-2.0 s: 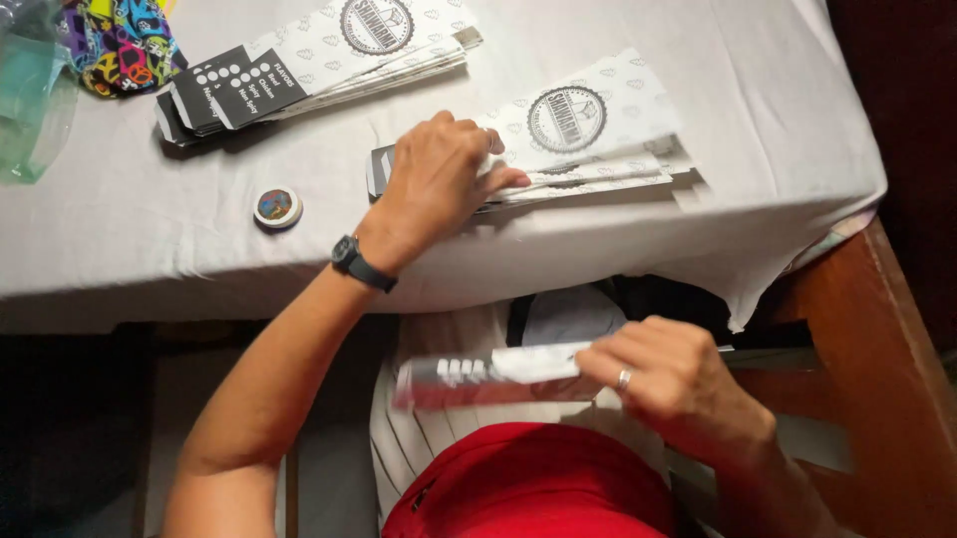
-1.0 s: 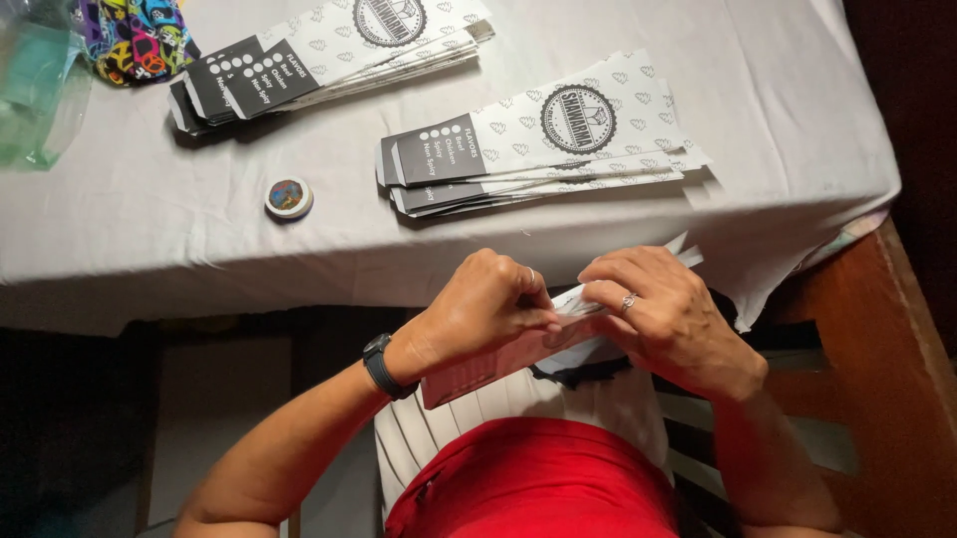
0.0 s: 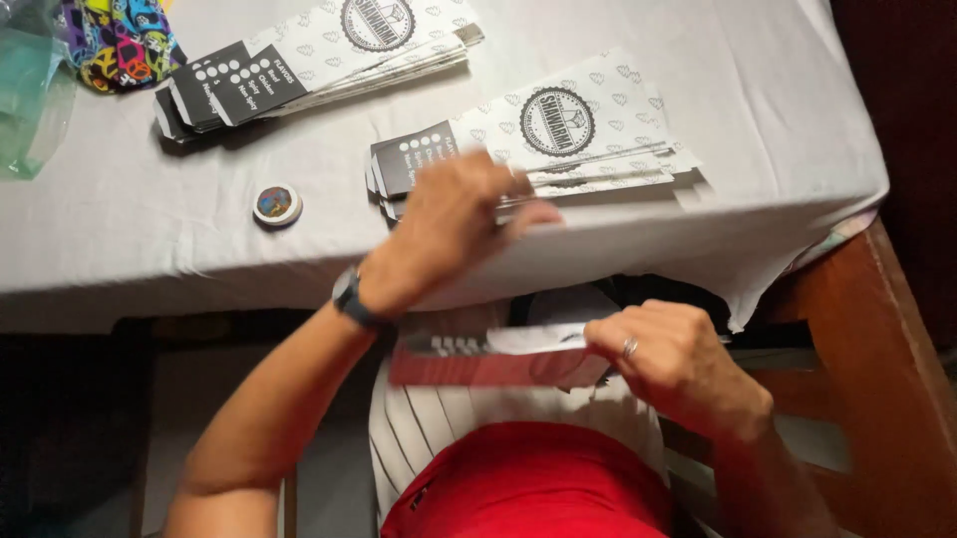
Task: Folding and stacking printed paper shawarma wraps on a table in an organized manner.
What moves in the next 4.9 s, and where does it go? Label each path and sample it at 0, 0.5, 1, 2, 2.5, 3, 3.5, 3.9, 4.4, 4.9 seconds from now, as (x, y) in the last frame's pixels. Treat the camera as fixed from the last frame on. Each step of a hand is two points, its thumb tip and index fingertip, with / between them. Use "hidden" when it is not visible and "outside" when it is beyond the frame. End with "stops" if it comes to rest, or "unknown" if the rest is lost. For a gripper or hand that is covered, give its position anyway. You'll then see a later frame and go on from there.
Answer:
bunch of shawarma wrappers: (538, 356) (540, 347) (540, 325) (554, 340) (547, 324) (548, 341) (634, 228) (530, 118) (528, 131) (528, 131)
printed shawarma wrapper: hidden hidden (563, 254) (518, 143) (518, 143) hidden hidden hidden hidden hidden
printed shawarma wrapper: hidden hidden hidden hidden hidden (539, 115) (517, 127) hidden hidden hidden
left hand: (557, 216)/(515, 208) (535, 313)/(525, 317) (528, 251)/(533, 259) (551, 325)/(528, 327) (543, 305)/(531, 303) (503, 65)/(467, 63) (507, 158)/(484, 156) (166, 128)/(165, 148) outside outside
right hand: (620, 325)/(599, 352) (581, 312)/(569, 292) (584, 342)/(597, 334) (589, 305)/(595, 329) (570, 312)/(588, 304) (598, 420)/(601, 422) (763, 179)/(692, 173) (561, 175)/(562, 143) (526, 153)/(515, 91) (547, 206)/(527, 125)

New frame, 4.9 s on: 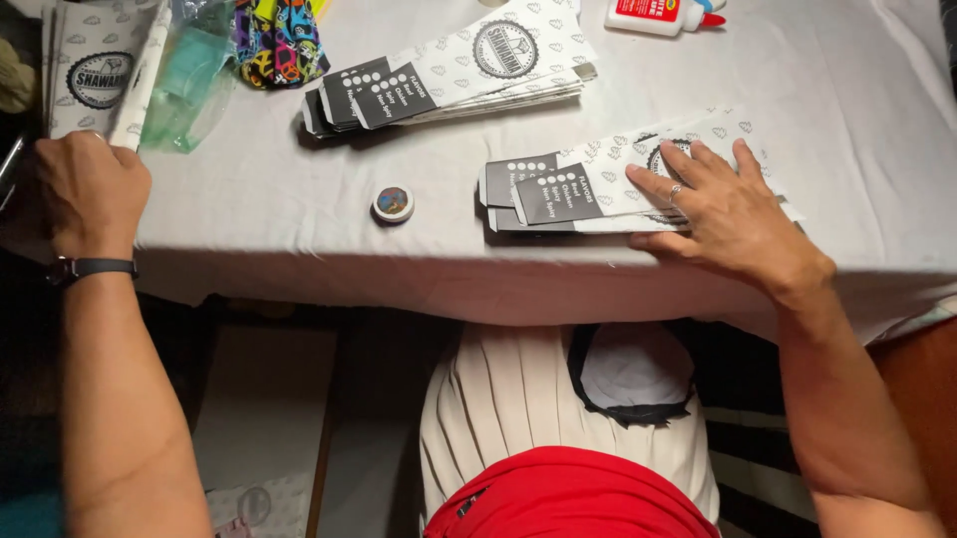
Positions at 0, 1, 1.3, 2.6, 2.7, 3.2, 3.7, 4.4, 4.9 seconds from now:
bunch of shawarma wrappers: (127, 112) (644, 198) (629, 194) (666, 300) (659, 325) (669, 445) (654, 354) (652, 352) (651, 412)
printed shawarma wrapper: hidden hidden hidden (669, 216) (658, 198) (662, 168) (634, 184) (634, 184) hidden
left hand: (107, 156)/(106, 172) (593, 247)/(581, 229) (581, 209)/(552, 227) (612, 187)/(604, 192) (601, 128)/(590, 124) (597, 127)/(589, 136) (665, 376)/(640, 334) (638, 342)/(629, 341) (638, 96)/(615, 94)
right hand: (639, 246)/(630, 168) (752, 225)/(777, 178) (757, 202)/(799, 161) (702, 310)/(706, 331) (700, 373)/(693, 378) (708, 418)/(709, 431) (694, 347)/(699, 368) (675, 341)/(674, 341) (689, 442)/(684, 455)

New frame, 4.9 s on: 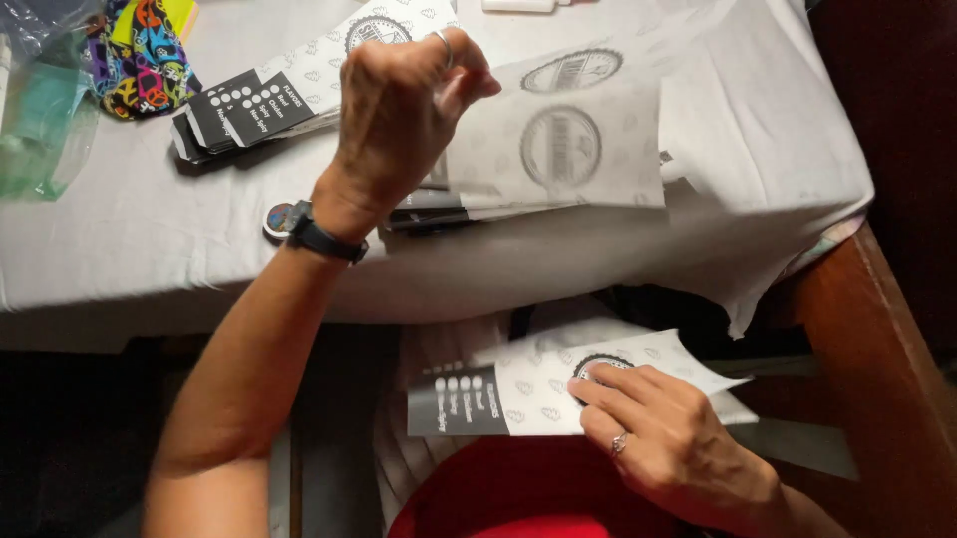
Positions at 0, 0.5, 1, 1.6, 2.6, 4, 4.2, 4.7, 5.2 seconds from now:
bunch of shawarma wrappers: (561, 389) (570, 330) (555, 335) (545, 341) (558, 350) (553, 336) (568, 327) (560, 325) (544, 366)
printed shawarma wrapper: (535, 131) (511, 155) (511, 155) hidden hidden hidden hidden hidden hidden
printed shawarma wrapper: hidden hidden hidden (542, 177) (506, 149) hidden hidden hidden hidden
left hand: (502, 76)/(475, 78) (584, 293)/(536, 280) (544, 311)/(534, 313) (500, 100)/(483, 103) (547, 316)/(535, 326) (574, 313)/(545, 288) (551, 320)/(531, 328) (547, 311)/(541, 319) (507, 92)/(484, 106)
right hand: (595, 411)/(597, 424) (604, 333)/(605, 346) (585, 311)/(571, 302) (586, 413)/(590, 404) (590, 317)/(569, 298) (604, 315)/(605, 325) (597, 305)/(606, 318) (573, 313)/(581, 302) (588, 424)/(602, 424)

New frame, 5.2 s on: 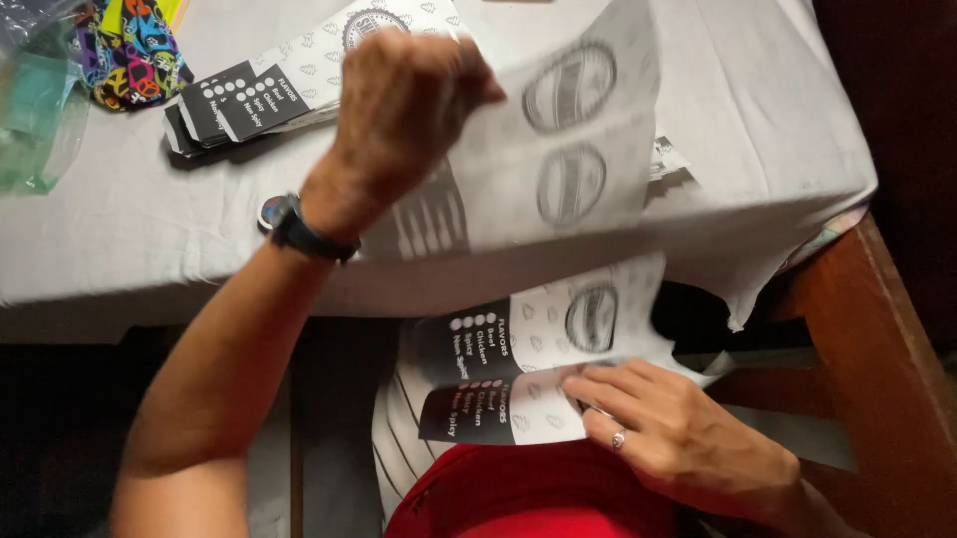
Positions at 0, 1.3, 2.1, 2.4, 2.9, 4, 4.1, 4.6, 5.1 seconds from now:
bunch of shawarma wrappers: (546, 362) (567, 343) (564, 330) (558, 332) (564, 329) (572, 321) (568, 314) (560, 313) (604, 305)
printed shawarma wrapper: (531, 152) (521, 122) (501, 137) (501, 137) (501, 137) hidden hidden hidden hidden
printed shawarma wrapper: hidden hidden hidden hidden (568, 240) (512, 144) (512, 144) (512, 144) hidden
printed shawarma wrapper: hidden hidden hidden hidden hidden hidden hidden (572, 246) (518, 136)
left hand: (511, 86)/(487, 100) (476, 73)/(458, 105) (546, 336)/(531, 337) (540, 319)/(535, 329) (514, 230)/(539, 239) (555, 328)/(527, 330) (557, 318)/(528, 317) (533, 230)/(531, 231) (512, 164)/(488, 163)
right hand: (589, 420)/(603, 420) (627, 320)/(596, 337) (589, 318)/(579, 324) (578, 327)/(569, 308) (588, 339)/(608, 346) (596, 312)/(601, 333) (582, 326)/(576, 297) (596, 334)/(609, 326) (707, 264)/(672, 246)

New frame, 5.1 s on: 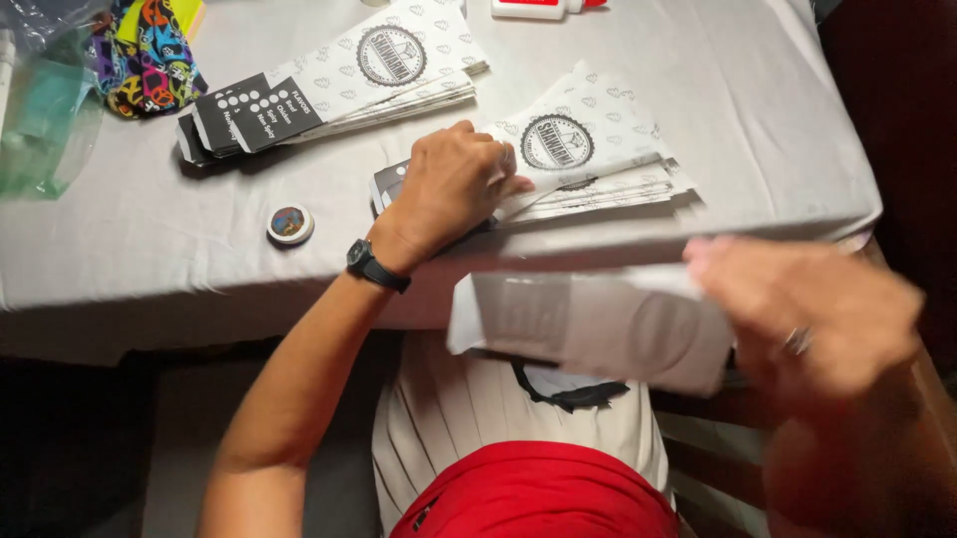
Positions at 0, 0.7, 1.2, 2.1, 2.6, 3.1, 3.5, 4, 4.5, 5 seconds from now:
stack of folded shawarma wrappers: (538, 187) (515, 175) (518, 174) (533, 166) stops
bunch of shawarma wrappers: (621, 326) (529, 165) hidden hidden hidden hidden hidden hidden hidden hidden
bunch of shawarma wrappers: hidden hidden hidden outside (64, 133) (533, 183) (535, 182) (538, 218) (549, 239) (553, 256)
left hand: (524, 179)/(500, 178) (513, 258)/(487, 131) (500, 235)/(492, 124) (105, 141)/(56, 106) (47, 184)/(24, 179) (501, 268)/(473, 193) (482, 199)/(482, 211) (519, 188)/(506, 179) (534, 214)/(517, 207) (544, 242)/(533, 235)
right hand: (726, 289)/(690, 269) (579, 257)/(509, 119) (588, 232)/(538, 121) (690, 124)/(669, 84) (683, 120)/(673, 98) (652, 165)/(670, 115) (663, 155)/(669, 129) (574, 182)/(574, 165) (568, 190)/(582, 179) (574, 211)/(581, 205)

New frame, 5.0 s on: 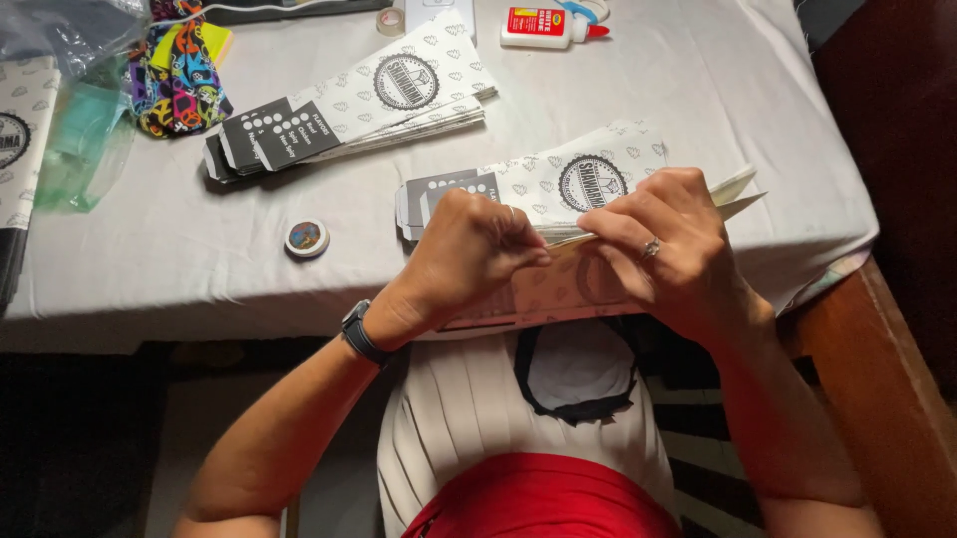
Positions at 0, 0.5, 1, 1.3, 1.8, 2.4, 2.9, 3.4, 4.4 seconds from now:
bunch of shawarma wrappers: (561, 272) (556, 279) (565, 287) (581, 359) (592, 367) (584, 347) (579, 351) (586, 341) (589, 349)
printed shawarma wrapper: hidden hidden (581, 242) (545, 180) (541, 185) (537, 183) (537, 183) (537, 183) hidden
printed shawarma wrapper: hidden hidden hidden hidden hidden hidden hidden (581, 267) (544, 185)
left hand: (551, 259)/(541, 252) (553, 270)/(537, 261) (551, 247)/(537, 245) (509, 117)/(501, 120) (561, 240)/(518, 244) (556, 330)/(553, 336) (567, 333)/(559, 326) (559, 263)/(545, 265) (554, 334)/(541, 336)
right hand: (581, 229)/(587, 223) (578, 249)/(582, 232) (590, 280)/(606, 281) (631, 459)/(634, 438) (630, 369)/(619, 374) (611, 320)/(591, 321) (611, 320)/(592, 318) (606, 346)/(631, 350) (630, 321)/(601, 319)

